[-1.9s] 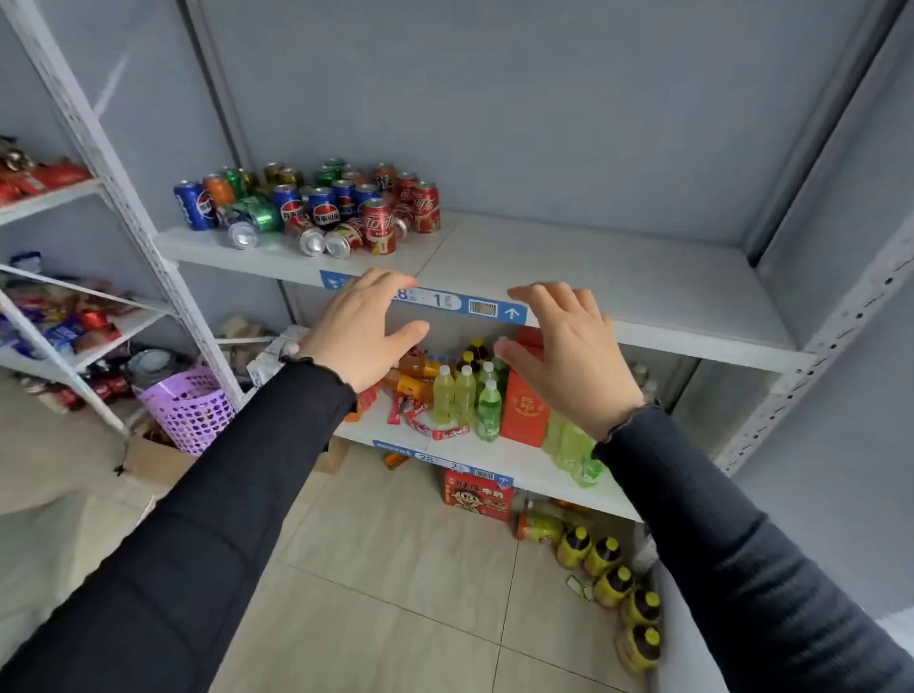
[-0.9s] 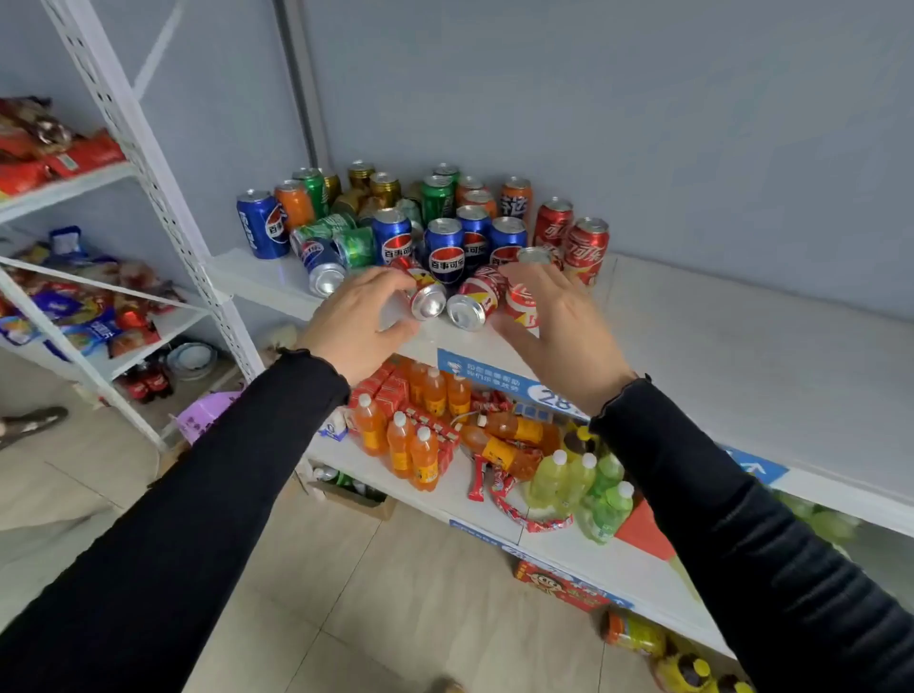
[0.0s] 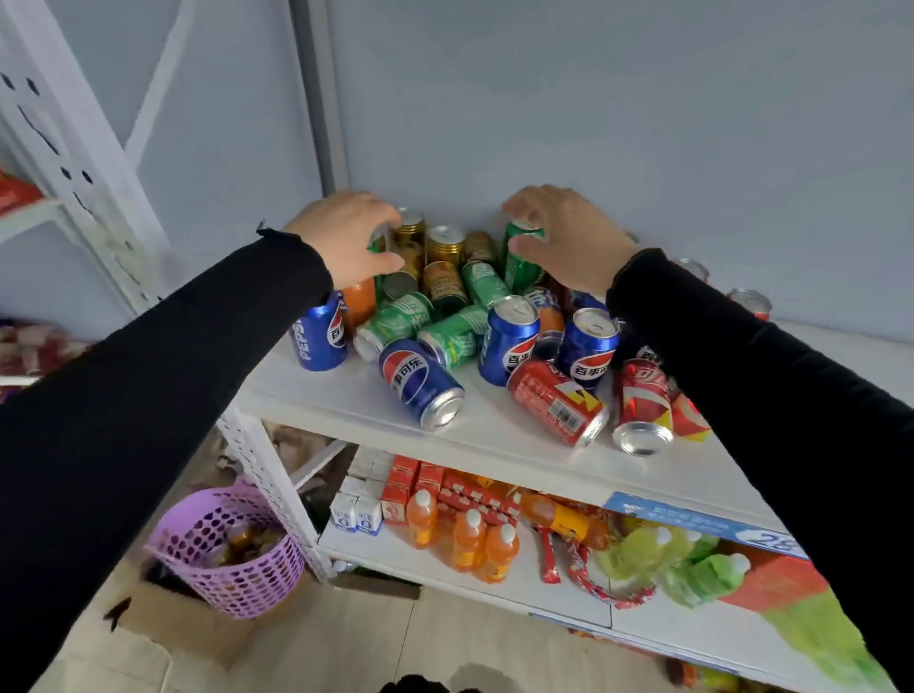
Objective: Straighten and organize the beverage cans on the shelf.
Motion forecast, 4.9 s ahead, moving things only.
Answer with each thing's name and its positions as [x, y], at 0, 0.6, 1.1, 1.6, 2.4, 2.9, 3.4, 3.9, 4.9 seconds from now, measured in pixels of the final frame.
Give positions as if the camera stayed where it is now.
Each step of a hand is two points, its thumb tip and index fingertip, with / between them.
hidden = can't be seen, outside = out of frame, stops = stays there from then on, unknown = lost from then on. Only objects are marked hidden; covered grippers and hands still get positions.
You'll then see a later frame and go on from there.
gold can: [401, 272] [404, 273] [405, 275] [404, 273] [407, 261] [405, 263] hidden hidden [402, 246]
gold can: [480, 249] [480, 249] [479, 246] [480, 248] [481, 236] [481, 240] [483, 229] stops
gold can: [444, 286] [444, 286] [444, 286] [444, 286] [444, 286] [444, 286] [448, 285] [442, 271] [437, 260]
green Sprite can: [486, 283] [486, 283] [486, 283] [486, 283] [486, 283] [486, 283] [488, 288] [488, 273] [482, 249]
left hand: [400, 255]/[395, 220] [414, 273]/[403, 239] [396, 287]/[394, 262] [407, 274]/[409, 248] [415, 234]/[411, 240] [416, 258]/[416, 235] [461, 285]/[420, 268] [447, 282]/[437, 247] [403, 331]/[427, 297]
right hand: [516, 239]/[508, 212] [491, 224]/[485, 207] [473, 248]/[483, 227] [475, 257]/[479, 230] [486, 240]/[495, 225] [478, 234]/[485, 211] [481, 297]/[472, 266] [484, 278]/[487, 237] [464, 341]/[491, 327]

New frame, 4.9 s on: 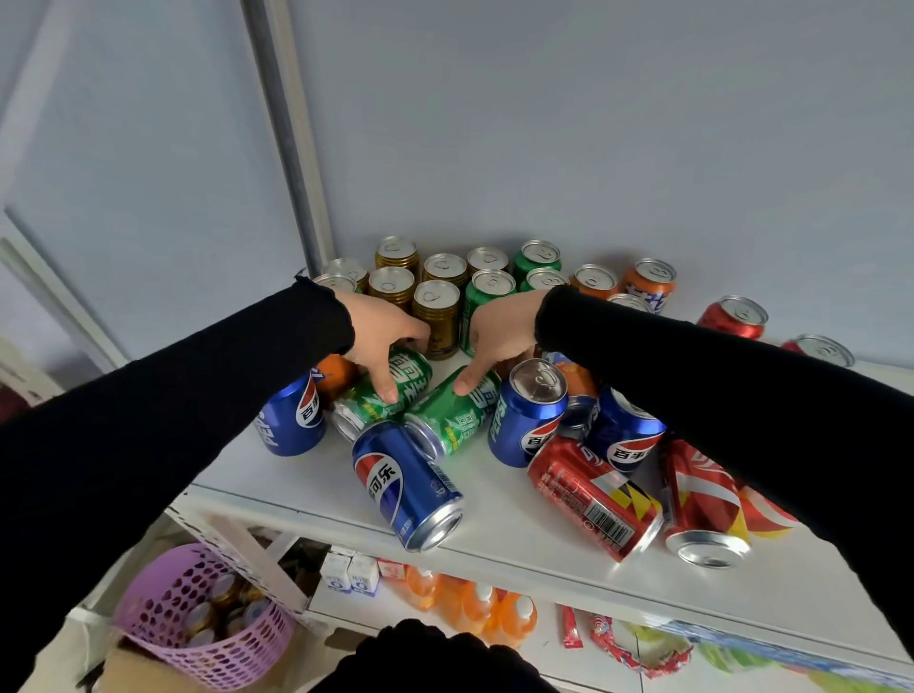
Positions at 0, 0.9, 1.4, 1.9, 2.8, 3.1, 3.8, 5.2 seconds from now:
green Sprite can: [383, 391] [400, 363] [395, 352] stops
green Sprite can: [453, 412] [463, 360] stops
blue Pepsi can: [407, 484] [407, 484] [407, 484] [426, 475] [398, 447] [417, 449] stops
red Coca-Cola can: [596, 497] [596, 497] [596, 497] [564, 479] [530, 484] [538, 474] stops
orange Fanta can: [574, 391] [574, 391] [574, 391] [574, 391] [574, 391] [574, 391] [570, 376] [589, 348]
orange Fanta can: hidden hidden hidden [626, 335] [626, 335] [626, 335] [656, 333] [679, 326]
left hand: [394, 401]/[423, 351] [400, 363]/[383, 339] [419, 448]/[429, 399] [394, 503]/[426, 429] [401, 464]/[421, 392] [512, 394]/[519, 323] [590, 366]/[572, 312] [585, 343]/[569, 325]
right hand: [469, 404]/[501, 384] [476, 344]/[487, 328] [503, 372]/[518, 357] [547, 522]/[578, 443] [506, 511]/[557, 438] [649, 461]/[671, 413] [692, 341]/[674, 316] [702, 325]/[713, 325]

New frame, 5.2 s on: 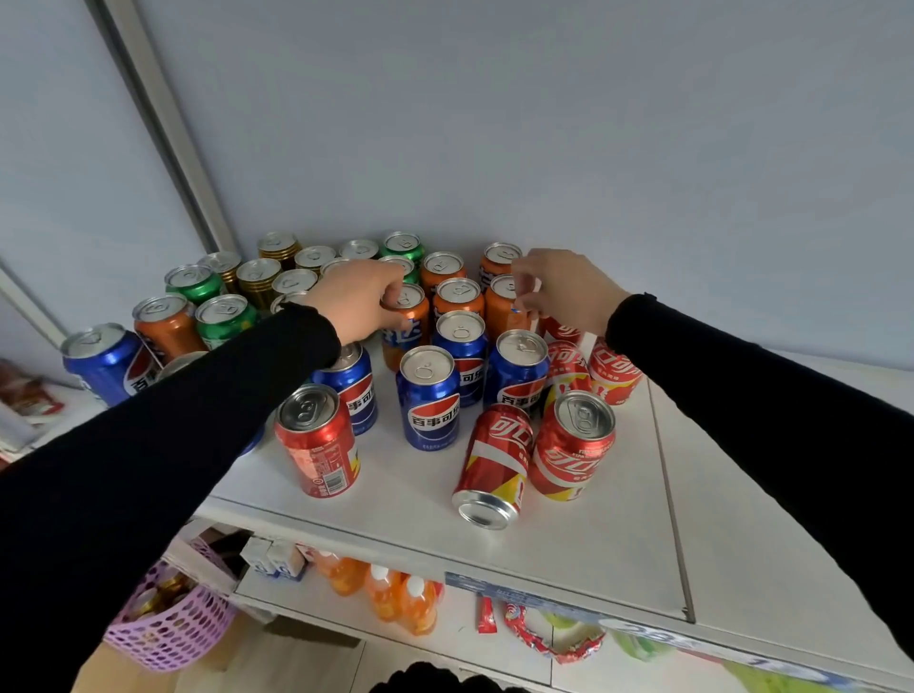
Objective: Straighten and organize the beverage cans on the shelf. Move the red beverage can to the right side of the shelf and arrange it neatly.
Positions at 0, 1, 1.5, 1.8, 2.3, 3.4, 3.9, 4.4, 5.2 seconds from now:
red Coca-Cola can: [494, 466] [494, 473] [492, 469] [503, 434] [506, 436] [549, 456] outside outside outside
red Coca-Cola can: [573, 444] [573, 444] [573, 444] [573, 444] [573, 444] [663, 474] outside outside outside
left hand: [408, 320]/[389, 304] [515, 476]/[520, 404] [513, 496]/[502, 409] [497, 458]/[492, 411] [506, 440]/[495, 367] [595, 475]/[543, 407] outside outside outside
right hand: [523, 302]/[530, 302] [574, 396]/[558, 347] [573, 393]/[571, 334] [594, 376]/[595, 338] [633, 354]/[636, 354] [620, 518]/[668, 473] outside outside outside

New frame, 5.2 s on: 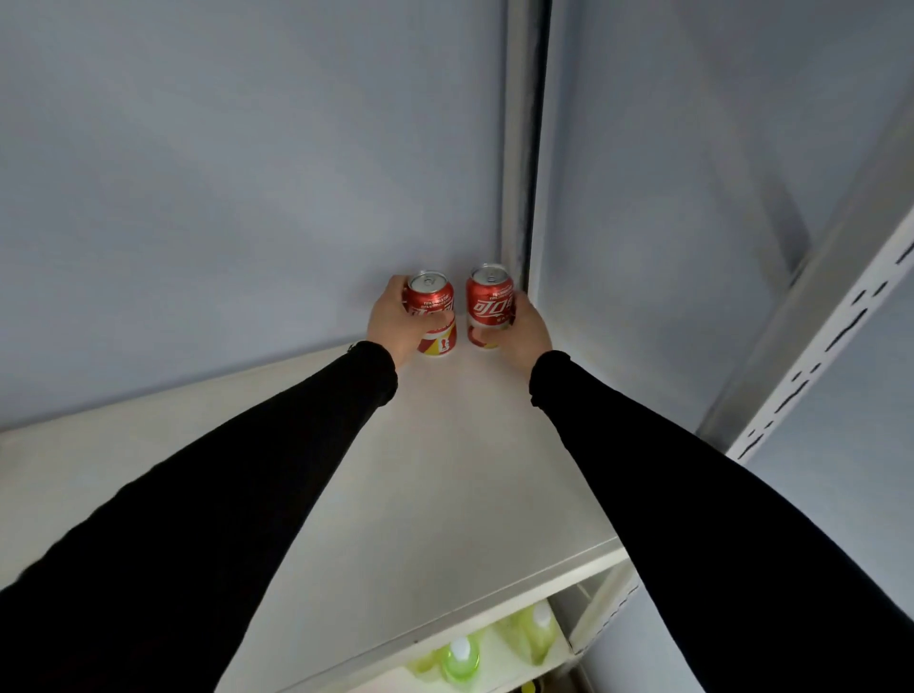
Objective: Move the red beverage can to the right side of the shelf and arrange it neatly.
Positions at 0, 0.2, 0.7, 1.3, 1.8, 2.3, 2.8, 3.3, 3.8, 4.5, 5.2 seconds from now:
red Coca-Cola can: outside outside outside outside outside outside outside outside outside [410, 451] [448, 350]
red Coca-Cola can: outside outside outside outside outside outside outside outside [58, 520] [515, 428] [501, 338]
left hand: [449, 324]/[425, 293] [456, 322]/[429, 289] [461, 333]/[419, 282] [260, 485]/[250, 437] outside outside outside outside outside [429, 472]/[415, 400] [469, 363]/[451, 302]
right hand: [467, 338]/[495, 305] [465, 336]/[491, 302] [466, 335]/[499, 293] [328, 470]/[321, 420] outside outside outside outside [5, 595]/[89, 514] [494, 483]/[527, 419] [485, 373]/[505, 335]

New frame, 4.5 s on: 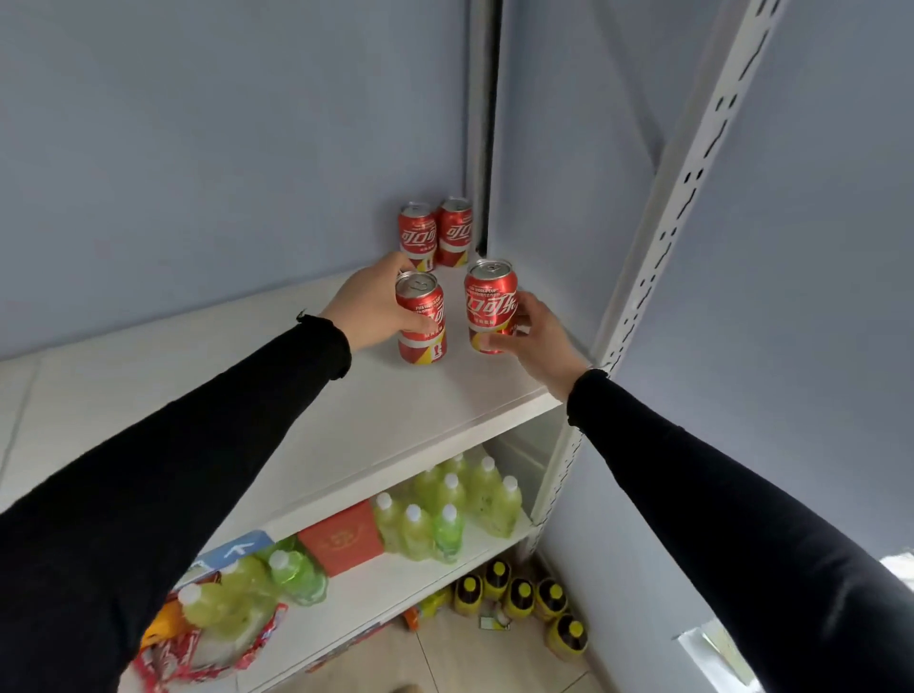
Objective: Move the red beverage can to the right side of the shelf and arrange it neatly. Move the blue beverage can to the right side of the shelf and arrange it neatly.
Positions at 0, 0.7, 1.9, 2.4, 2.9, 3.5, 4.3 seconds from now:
red Coca-Cola can: [420, 319] [433, 263] stops
red Coca-Cola can: [491, 306] [472, 256] stops
left hand: [437, 326]/[423, 279] [452, 270]/[433, 225] [344, 384]/[322, 355] outside outside outside outside
right hand: [479, 341]/[499, 301] [462, 282]/[475, 254] [401, 358]/[389, 326] [80, 560]/[55, 511] outside outside outside

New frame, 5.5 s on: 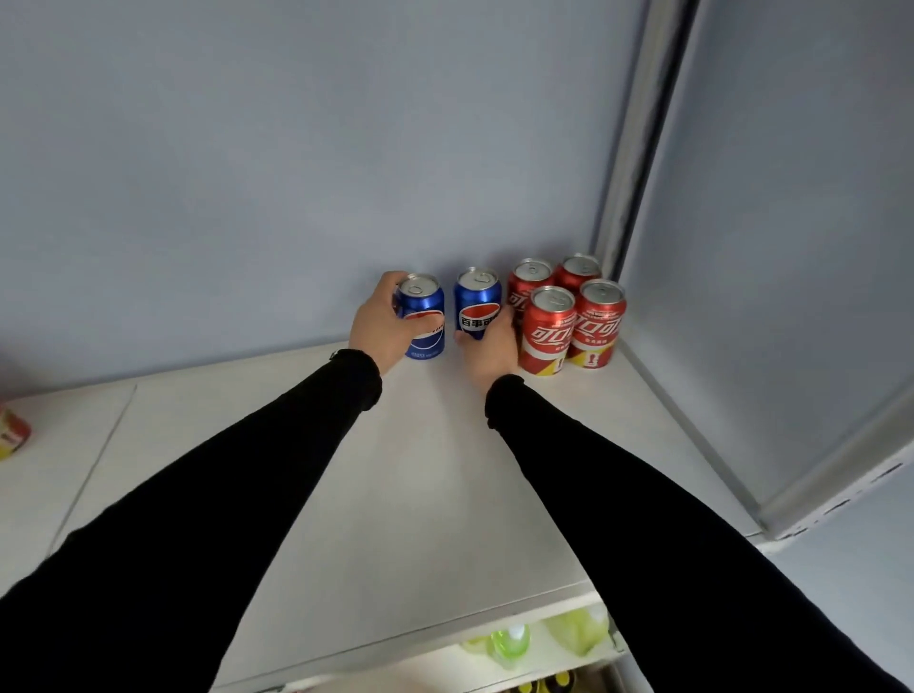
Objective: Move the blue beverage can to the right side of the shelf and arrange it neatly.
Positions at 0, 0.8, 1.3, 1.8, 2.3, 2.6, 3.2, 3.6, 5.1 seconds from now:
red Coca-Cola can: outside outside outside outside outside outside outside outside [526, 451]
red Coca-Cola can: [10, 432] [10, 432] [10, 432] [10, 432] outside outside outside outside [628, 449]
left hand: [440, 321]/[417, 285] [397, 365]/[383, 327] [105, 519]/[101, 479] outside outside outside outside outside [557, 489]/[527, 417]
right hand: [456, 336]/[487, 309] [437, 379]/[466, 327] [181, 510]/[187, 453] outside outside outside outside outside [595, 505]/[637, 464]

